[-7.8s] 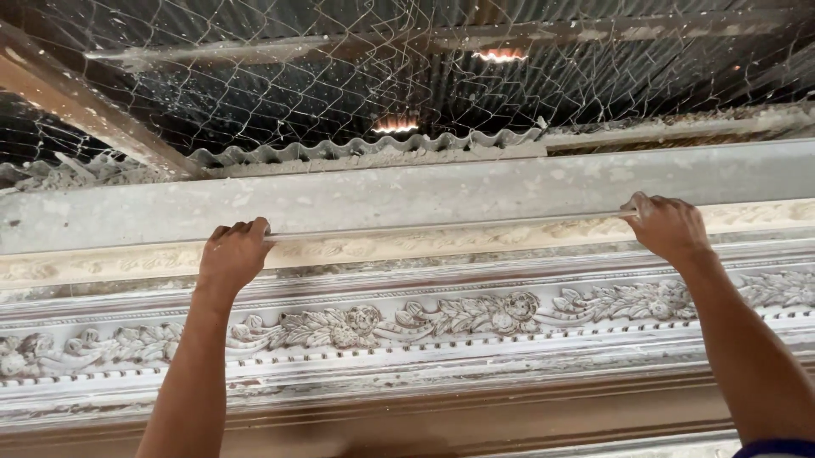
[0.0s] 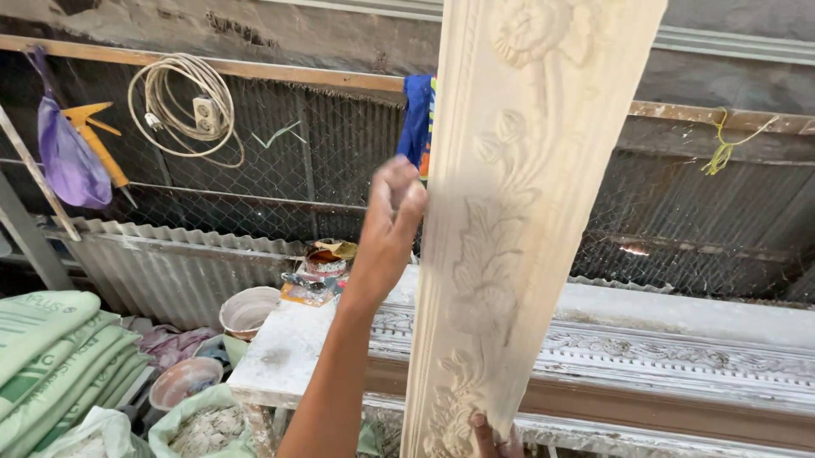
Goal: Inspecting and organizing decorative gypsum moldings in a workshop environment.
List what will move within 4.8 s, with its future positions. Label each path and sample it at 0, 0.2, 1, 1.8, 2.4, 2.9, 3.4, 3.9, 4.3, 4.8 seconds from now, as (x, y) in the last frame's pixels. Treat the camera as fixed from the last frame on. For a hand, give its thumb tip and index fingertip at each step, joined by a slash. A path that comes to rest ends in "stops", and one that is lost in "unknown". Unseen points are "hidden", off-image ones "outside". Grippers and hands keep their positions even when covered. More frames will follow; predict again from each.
cream floral gypsum molding: hidden (516, 236) (531, 278) (533, 298) (526, 315) (533, 343) (483, 319) (301, 290) (111, 325) outside
left hand: (421, 188)/(414, 160) (445, 282)/(454, 287) (435, 319)/(443, 319) (457, 367)/(457, 366) (471, 307)/(475, 306) (479, 308)/(485, 293) (425, 287)/(421, 287) (246, 257)/(241, 257) (83, 301)/(7, 287) unknown

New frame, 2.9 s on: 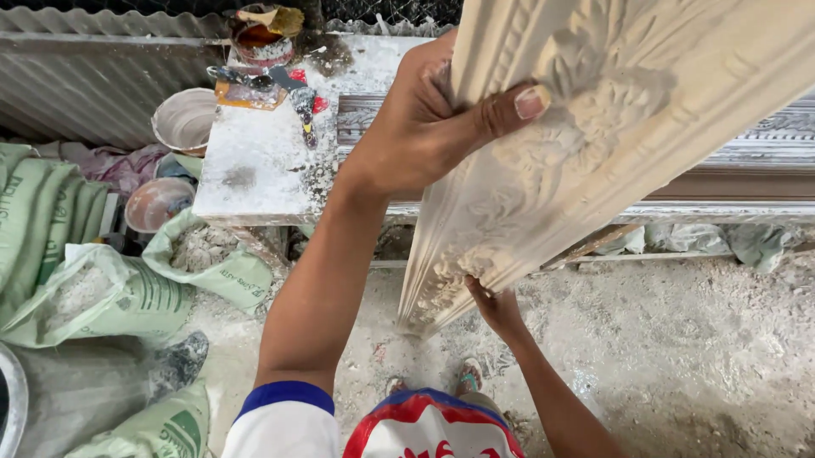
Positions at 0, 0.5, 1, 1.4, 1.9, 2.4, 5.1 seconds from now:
cream floral gypsum molding: (567, 134) (506, 108) (214, 92) outside outside hidden hidden
left hand: (539, 101)/(547, 68) (451, 70)/(438, 69) outside unknown
right hand: (470, 284)/(469, 278) (446, 281)/(444, 273) (336, 270)/(329, 261) (247, 306)/(242, 299) outside outside unknown

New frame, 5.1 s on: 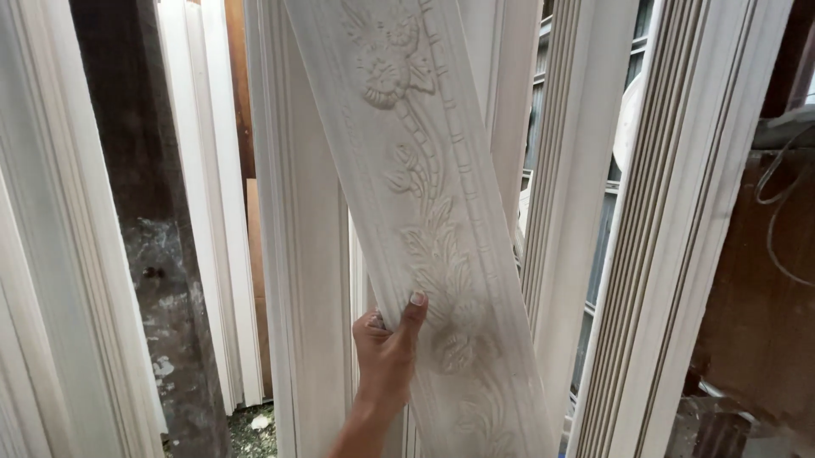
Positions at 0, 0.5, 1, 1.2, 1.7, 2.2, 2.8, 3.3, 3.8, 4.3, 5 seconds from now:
cream floral gypsum molding: (433, 229) (472, 196) (492, 174) (492, 169) (489, 171) (487, 174) (492, 161) (481, 162) (480, 171) (479, 185) (501, 311)
left hand: (419, 298)/(422, 308) (442, 142)/(438, 164) (478, 14)/(468, 32) outside outside/(463, 18) (472, 5)/(452, 23) outside outside/(444, 1) outside/(452, 14) (454, 59)/(442, 60) (450, 432)/(451, 441)

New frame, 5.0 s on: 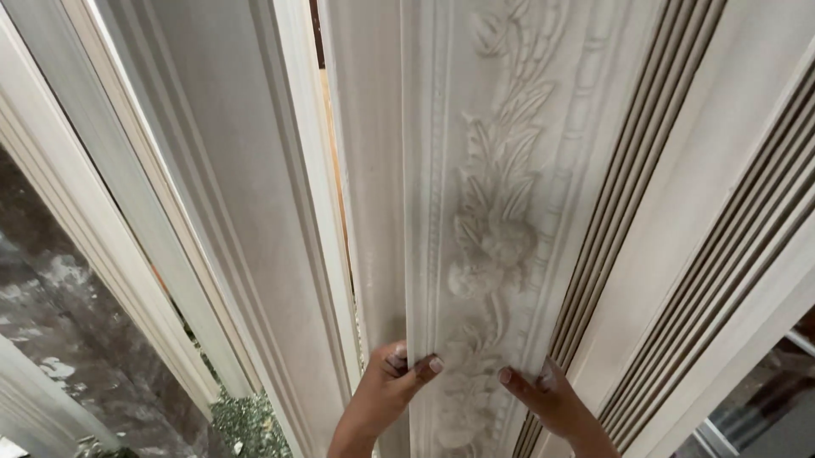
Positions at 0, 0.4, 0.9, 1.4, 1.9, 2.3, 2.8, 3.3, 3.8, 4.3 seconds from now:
cream floral gypsum molding: (497, 216) (511, 266) (517, 296) (507, 324) (507, 332) (511, 336) (516, 337) (523, 338) (522, 333) (503, 324)
left hand: (438, 356)/(439, 363) (445, 406)/(448, 397) (445, 424)/(450, 418) (438, 444)/(446, 436) outside outside outside outside outside (429, 455)/outside
right hand: (507, 369)/(509, 353) (512, 418)/(511, 409) (511, 444)/(509, 420) outside/(524, 445) outside outside outside outside outside (521, 457)/(524, 455)

